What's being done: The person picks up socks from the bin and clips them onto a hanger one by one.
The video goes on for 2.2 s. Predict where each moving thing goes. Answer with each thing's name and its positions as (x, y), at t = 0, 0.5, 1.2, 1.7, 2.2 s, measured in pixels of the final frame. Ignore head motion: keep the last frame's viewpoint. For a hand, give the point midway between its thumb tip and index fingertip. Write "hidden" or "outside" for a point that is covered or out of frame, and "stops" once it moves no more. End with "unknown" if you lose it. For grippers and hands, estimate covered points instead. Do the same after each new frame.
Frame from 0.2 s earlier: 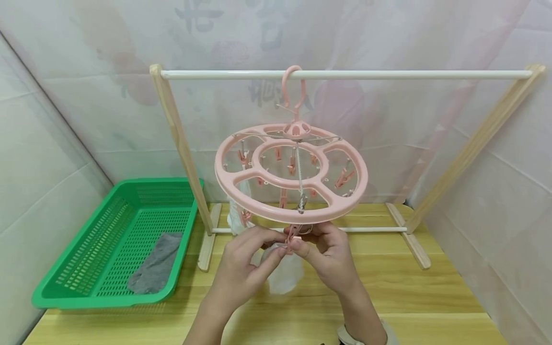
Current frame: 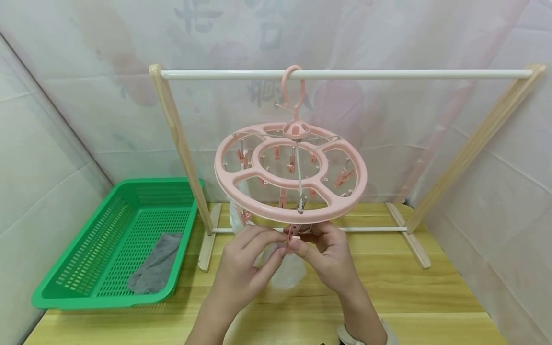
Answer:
white sock: (286, 269) (294, 270) (297, 260) stops
left hand: (297, 248) (301, 250) (309, 225) (302, 222) (303, 221)
right hand: (299, 236) (298, 236) (299, 235) (309, 235) (364, 213)

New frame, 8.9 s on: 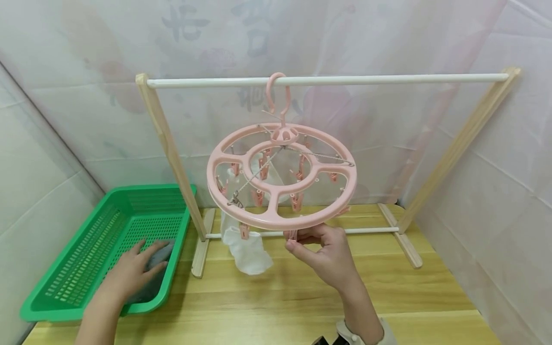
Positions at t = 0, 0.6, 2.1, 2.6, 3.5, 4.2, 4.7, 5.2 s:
gray sock: (154, 273) (156, 272) (154, 273) (152, 270) (164, 256) (226, 268) (252, 274) (248, 268)
left hand: (174, 255) (174, 264) (161, 246) (161, 244) (165, 232) (229, 244) (262, 244) (264, 243)

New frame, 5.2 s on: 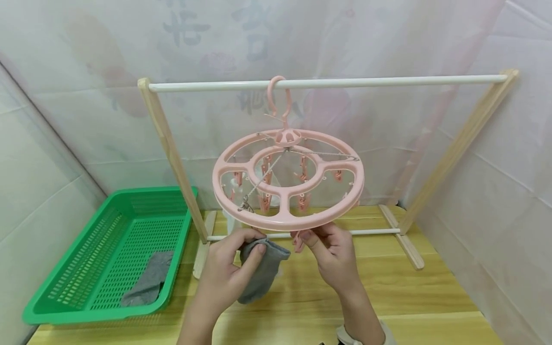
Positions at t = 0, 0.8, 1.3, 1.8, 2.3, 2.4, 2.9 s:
gray sock: (262, 268) (268, 269) (274, 270) (277, 266) (276, 269) (277, 269) (288, 277)
left hand: (273, 245) (279, 249) (282, 248) (282, 243) (283, 245) (282, 246) (284, 256)
right hand: (308, 230) (305, 229) (303, 229) (303, 230) (302, 232) (300, 233) (295, 240)

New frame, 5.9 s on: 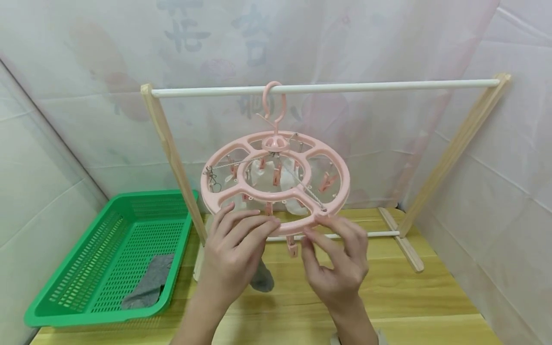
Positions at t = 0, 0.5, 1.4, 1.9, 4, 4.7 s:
gray sock: (150, 283) (150, 283) (150, 283) (150, 283) (149, 285) (148, 248)
left hand: (281, 226) (277, 227) (213, 232) (178, 259) (161, 285) (163, 240)
right hand: (316, 235) (296, 242) (295, 248) stops

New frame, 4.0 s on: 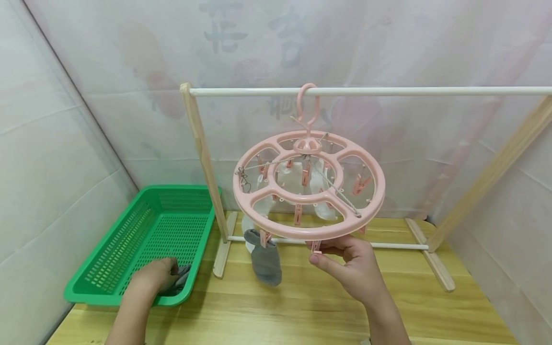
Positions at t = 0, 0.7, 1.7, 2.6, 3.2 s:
gray sock: (178, 278) (185, 244) (235, 284) (267, 283) (279, 277)
left hand: (184, 278) (189, 235) (249, 251) (286, 261) (298, 265)
right hand: (322, 251) (320, 252) (315, 248) (325, 240) (318, 247)

